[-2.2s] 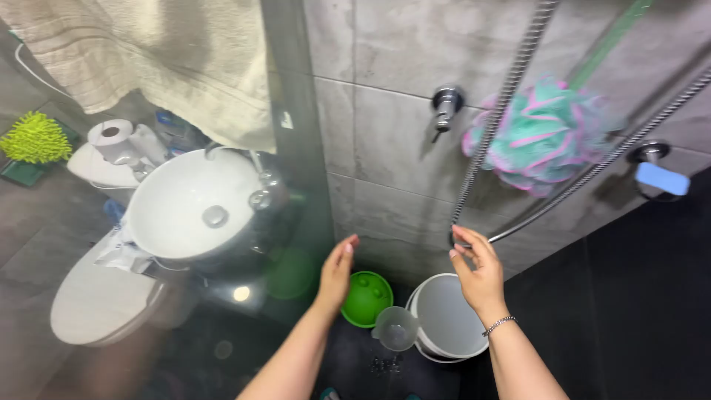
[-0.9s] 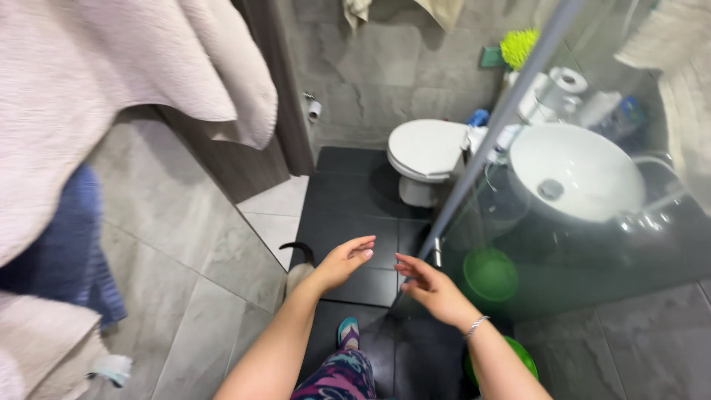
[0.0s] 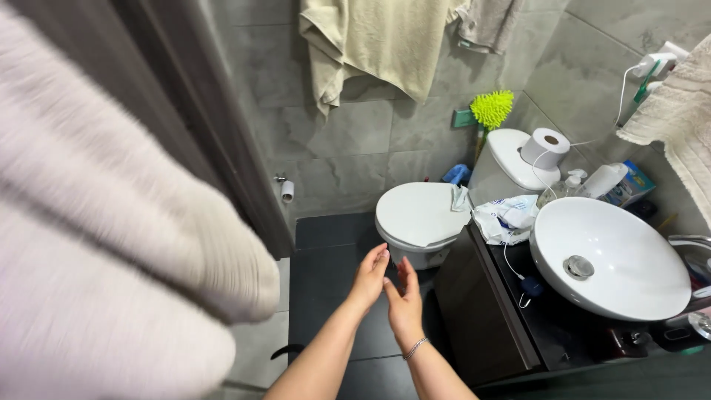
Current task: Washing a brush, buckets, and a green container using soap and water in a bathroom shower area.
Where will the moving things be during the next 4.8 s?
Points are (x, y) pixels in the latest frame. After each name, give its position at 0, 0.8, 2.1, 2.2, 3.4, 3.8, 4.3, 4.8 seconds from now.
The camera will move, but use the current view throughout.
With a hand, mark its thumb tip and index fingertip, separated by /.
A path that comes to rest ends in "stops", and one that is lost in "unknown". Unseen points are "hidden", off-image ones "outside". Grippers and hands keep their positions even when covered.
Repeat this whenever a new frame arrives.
left hand: (386, 252)/(387, 245) (364, 169)/(361, 169) (472, 27)/(492, 36) (480, 13)/(498, 21) outside outside outside outside
right hand: (384, 281)/(402, 257) (394, 179)/(406, 170) (511, 68)/(533, 55) (515, 52)/(539, 38) outside outside outside outside

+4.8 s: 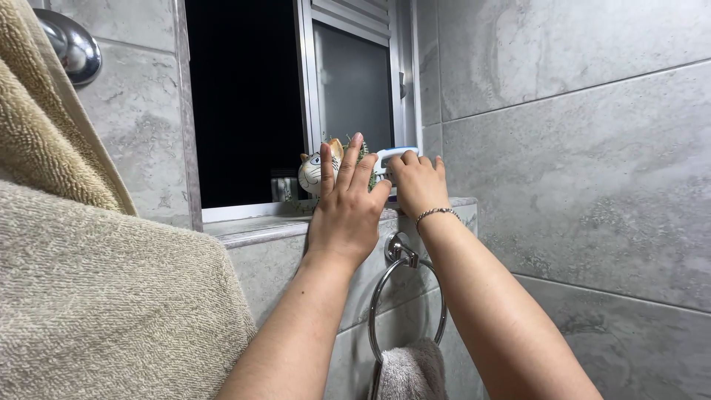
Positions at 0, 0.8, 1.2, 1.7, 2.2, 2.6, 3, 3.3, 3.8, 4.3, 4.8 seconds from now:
white and blue scrub brush: (394, 159) (433, 161) (488, 253) outside outside outside outside outside outside outside outside
left hand: (367, 193)/(383, 188) (385, 214)/(389, 184) (397, 228)/(382, 218) outside outside outside outside outside outside outside outside
right hand: (401, 178)/(395, 167) (430, 185)/(436, 163) (494, 251)/(492, 238) outside outside outside outside outside outside outside outside

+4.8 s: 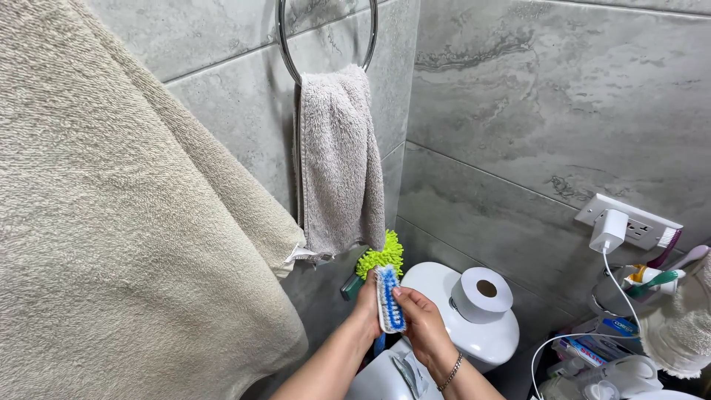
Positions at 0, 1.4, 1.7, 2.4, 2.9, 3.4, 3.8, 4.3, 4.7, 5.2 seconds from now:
white and blue scrub brush: (389, 299) (391, 302) (393, 302) (393, 300) (397, 308) (411, 331) (416, 339) (428, 333) (448, 358) outside
left hand: (370, 269)/(392, 275) (376, 268)/(397, 279) (376, 271)/(400, 281) (376, 269)/(402, 280) (381, 276)/(408, 284) (400, 301)/(427, 315) (398, 305)/(420, 312) (415, 301)/(447, 319) (460, 375)/(460, 320) outside/(528, 389)
right hand: (399, 290)/(390, 293) (406, 289)/(393, 296) (410, 289)/(397, 296) (410, 286)/(399, 298) (417, 296)/(404, 301) (431, 322)/(418, 321) (430, 331)/(421, 330) (463, 334)/(438, 326) (488, 378)/(458, 357) outside

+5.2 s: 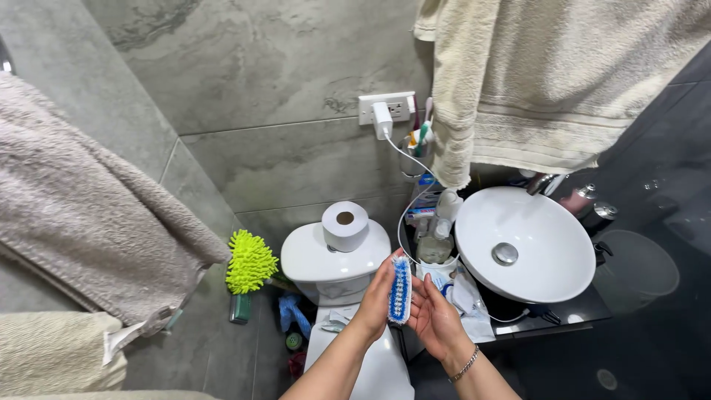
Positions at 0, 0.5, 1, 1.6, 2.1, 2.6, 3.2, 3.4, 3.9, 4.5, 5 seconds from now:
white and blue scrub brush: (400, 291) (434, 282) (438, 273) (436, 274) (443, 275) (498, 273) (608, 282) (631, 290) (655, 312) outside outside
left hand: (394, 269)/(400, 251) (419, 257)/(433, 248) (449, 261)/(436, 244) (436, 258)/(430, 245) (443, 258)/(442, 248) (498, 246)/(499, 239) (589, 249)/(602, 256) (610, 256)/(624, 263) (648, 284)/(652, 281) outside outside
right hand: (429, 277)/(403, 278) (453, 275)/(436, 269) (455, 264)/(437, 260) (456, 263)/(441, 263) (461, 263)/(447, 263) (514, 260)/(497, 262) (637, 272)/(605, 268) (664, 282)/(630, 277) (685, 303)/(648, 290) outside outside

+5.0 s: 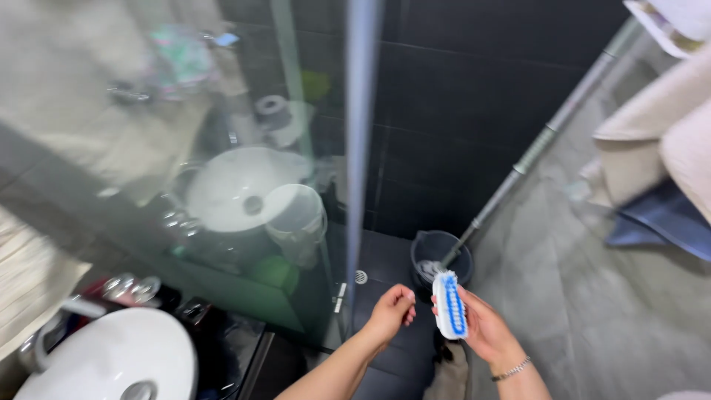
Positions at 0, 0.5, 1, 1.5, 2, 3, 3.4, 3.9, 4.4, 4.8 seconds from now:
white and blue scrub brush: (450, 306) (464, 293) (457, 281) (464, 269) (473, 241) (446, 210) (432, 194) (429, 182) (432, 174) (431, 170)
left hand: (413, 297)/(415, 303) (408, 267)/(414, 266) (417, 261)/(423, 268) (425, 248)/(426, 248) (443, 227)/(443, 232) (429, 201)/(440, 203) (412, 188)/(425, 190) (408, 176)/(420, 177) (413, 167)/(424, 170) (415, 169)/(427, 169)
right hand: (464, 287)/(440, 288) (481, 278)/(457, 276) (473, 268)/(451, 264) (479, 253)/(455, 254) (492, 224)/(468, 232) (467, 193)/(447, 200) (450, 177)/(434, 185) (445, 163)/(431, 172) (448, 156)/(434, 165) (450, 149)/(431, 158)

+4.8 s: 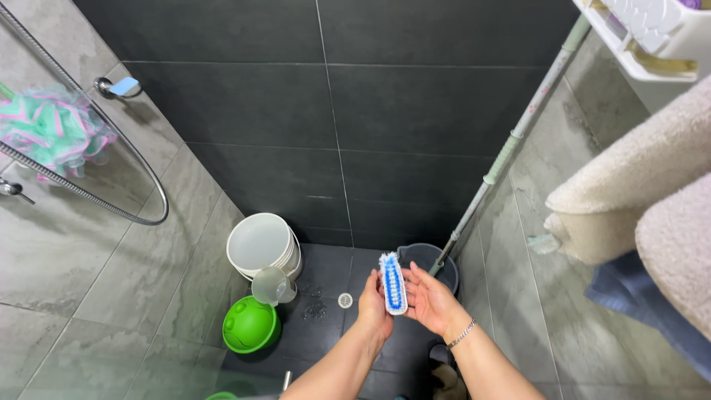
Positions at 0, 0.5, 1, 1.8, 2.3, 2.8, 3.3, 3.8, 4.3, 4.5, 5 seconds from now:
white and blue scrub brush: (392, 283) (400, 295) (390, 292) (388, 288) (393, 311) (402, 326) (381, 303) (355, 247) (341, 201) (334, 195) (318, 194)
left hand: (373, 274)/(389, 271) (376, 278)/(392, 276) (380, 271)/(386, 259) (379, 264)/(374, 273) (378, 283)/(379, 301) (392, 293)/(386, 315) (363, 275)/(368, 293) (335, 230)/(339, 246) (319, 191)/(324, 201) (313, 189)/(318, 197) (297, 197)/(304, 203)
right hand: (414, 263)/(390, 271) (421, 275)/(400, 281) (400, 281)/(388, 280) (391, 279)/(379, 271) (398, 302)/(386, 294) (409, 313)/(397, 305) (385, 289)/(374, 288) (356, 236)/(347, 240) (341, 193)/(335, 193) (336, 185)/(329, 185) (320, 182)/(313, 185)

